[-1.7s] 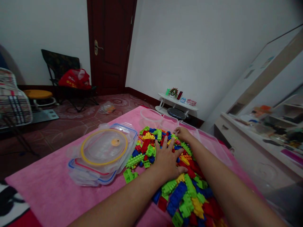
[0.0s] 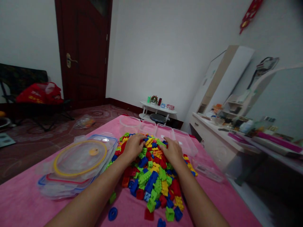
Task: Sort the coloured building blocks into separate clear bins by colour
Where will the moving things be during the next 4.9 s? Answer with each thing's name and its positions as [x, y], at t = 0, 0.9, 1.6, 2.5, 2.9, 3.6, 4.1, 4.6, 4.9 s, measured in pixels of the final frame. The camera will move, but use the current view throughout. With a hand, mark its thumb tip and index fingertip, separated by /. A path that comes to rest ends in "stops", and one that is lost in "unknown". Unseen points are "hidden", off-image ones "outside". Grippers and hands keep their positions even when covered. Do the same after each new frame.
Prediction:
green blocks: hidden [161, 142] [180, 136] [179, 143] stops
left hand: [145, 143]/[148, 138] [154, 145]/[156, 146] [162, 136]/[162, 132] [162, 133]/[161, 132] [166, 139]/[166, 132] [155, 133]/[154, 134] [155, 136]/[154, 136] [161, 135]/[158, 140] [163, 141]/[162, 138]
right hand: [161, 146]/[164, 138] [166, 142]/[164, 138] [174, 135]/[176, 135] [176, 150]/[175, 145] [179, 150]/[175, 146] [152, 154]/[148, 150] [151, 157]/[146, 153] [157, 143]/[155, 140] [163, 137]/[161, 138]

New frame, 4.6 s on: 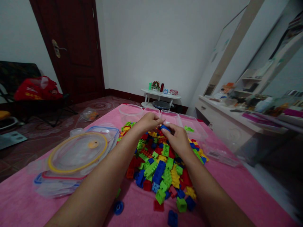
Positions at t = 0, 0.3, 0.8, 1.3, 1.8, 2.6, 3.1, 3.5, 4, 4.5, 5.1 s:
small blue block: [165, 127] [166, 123] [157, 116] [159, 117] [163, 118] [166, 123] [166, 120] [149, 102] [126, 120] stops
small blue block: hidden hidden hidden hidden [171, 128] [176, 118] [167, 121] [149, 102] hidden hidden hidden
left hand: [166, 121]/[162, 127] [169, 127]/[168, 125] [162, 115]/[156, 116] [162, 111]/[158, 114] [172, 121]/[162, 123] [168, 114]/[166, 121] [176, 122]/[171, 121] [157, 104]/[152, 104] [137, 113]/[135, 110] [137, 129]/[133, 126] [136, 140]/[139, 146]
right hand: [163, 130]/[160, 127] [168, 123]/[166, 124] [157, 145]/[149, 142] [157, 142]/[155, 138] [168, 127]/[167, 123] [176, 122]/[176, 116] [175, 122]/[175, 117] [182, 119]/[180, 116] [182, 121]/[178, 119] [156, 146]/[151, 143] [156, 170]/[149, 165]

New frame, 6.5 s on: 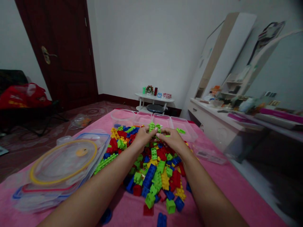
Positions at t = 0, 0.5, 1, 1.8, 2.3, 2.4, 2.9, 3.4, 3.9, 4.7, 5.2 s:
small green block: [159, 129] [184, 120] [179, 126] stops
small green block: [152, 127] [145, 128] [147, 130] [182, 118] [179, 125] stops
red blocks: hidden hidden hidden hidden hidden hidden hidden hidden [157, 135] [154, 136] [141, 114]
left hand: [161, 128]/[158, 131] [150, 127]/[149, 126] [149, 124]/[150, 126] [158, 132]/[159, 130] [156, 135]/[160, 133] [158, 136]/[161, 134] [168, 153]/[171, 151] [162, 149]/[166, 150] [156, 132]/[159, 130] [158, 127]/[158, 127] [146, 111]/[146, 109]
right hand: [157, 134]/[157, 134] [180, 119]/[181, 121] unknown

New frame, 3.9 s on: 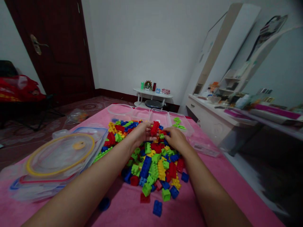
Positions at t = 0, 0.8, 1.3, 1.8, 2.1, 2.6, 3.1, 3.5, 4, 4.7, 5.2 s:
red blocks: [155, 129] [152, 130] [139, 108] [141, 117] stops
long orange block: [158, 140] [158, 140] [158, 140] [158, 140] [158, 140] [158, 140] [158, 140] [158, 140] [149, 143] [205, 146] [205, 146]
left hand: [154, 127]/[157, 124] [156, 122]/[156, 121] [144, 106]/[144, 104] unknown
right hand: [166, 136]/[163, 130] [167, 120]/[166, 117] [175, 116]/[174, 115] [178, 116]/[176, 115] [169, 124]/[167, 123] [163, 136]/[159, 129] [162, 137]/[160, 134] [159, 137]/[154, 134] [157, 145]/[155, 140] [198, 130]/[198, 125] [166, 136]/[162, 132]

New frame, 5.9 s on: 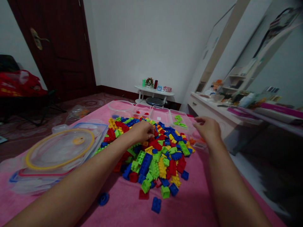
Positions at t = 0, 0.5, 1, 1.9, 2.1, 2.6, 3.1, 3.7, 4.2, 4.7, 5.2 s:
yellow blocks: hidden hidden hidden hidden hidden hidden hidden [151, 128] [155, 133] [153, 106] [161, 118]
left hand: [152, 137]/[152, 138] [152, 136]/[152, 138] [154, 135]/[155, 134] [144, 124]/[143, 123] [145, 124]/[145, 120] [153, 141]/[155, 139] [149, 150]/[152, 147] [153, 131]/[154, 130] [161, 122]/[165, 130] [158, 104]/[157, 104] [164, 109]/[161, 109]
right hand: [194, 124]/[194, 120] [172, 137]/[174, 132] [167, 134]/[170, 134] [159, 167]/[150, 153] [158, 163]/[152, 153] [167, 127]/[172, 132] [168, 156]/[164, 150] [166, 144]/[166, 148] [166, 119]/[165, 119] [186, 111]/[184, 110] [189, 111]/[186, 111]

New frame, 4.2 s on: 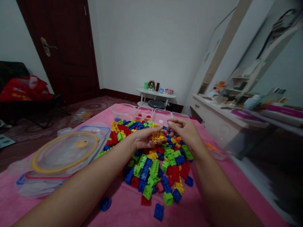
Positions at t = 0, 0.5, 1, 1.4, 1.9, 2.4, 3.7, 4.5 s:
yellow blocks: [157, 136] [156, 108] [162, 120] stops
yellow blocks: hidden hidden hidden hidden [174, 139] [163, 126] [156, 122] [154, 123]
left hand: [163, 125]/[167, 134] [160, 107]/[159, 107] [166, 112]/[163, 112] [164, 130]/[165, 130] [144, 150]/[148, 141] [151, 140]/[149, 141] [160, 126]/[158, 125] [155, 125]/[153, 125]
right hand: [168, 123]/[167, 122] [188, 114]/[186, 114] [191, 115]/[189, 115] [174, 140]/[174, 137] [174, 142]/[172, 136] [161, 128]/[161, 122] [164, 125]/[163, 123] [159, 158]/[155, 156]

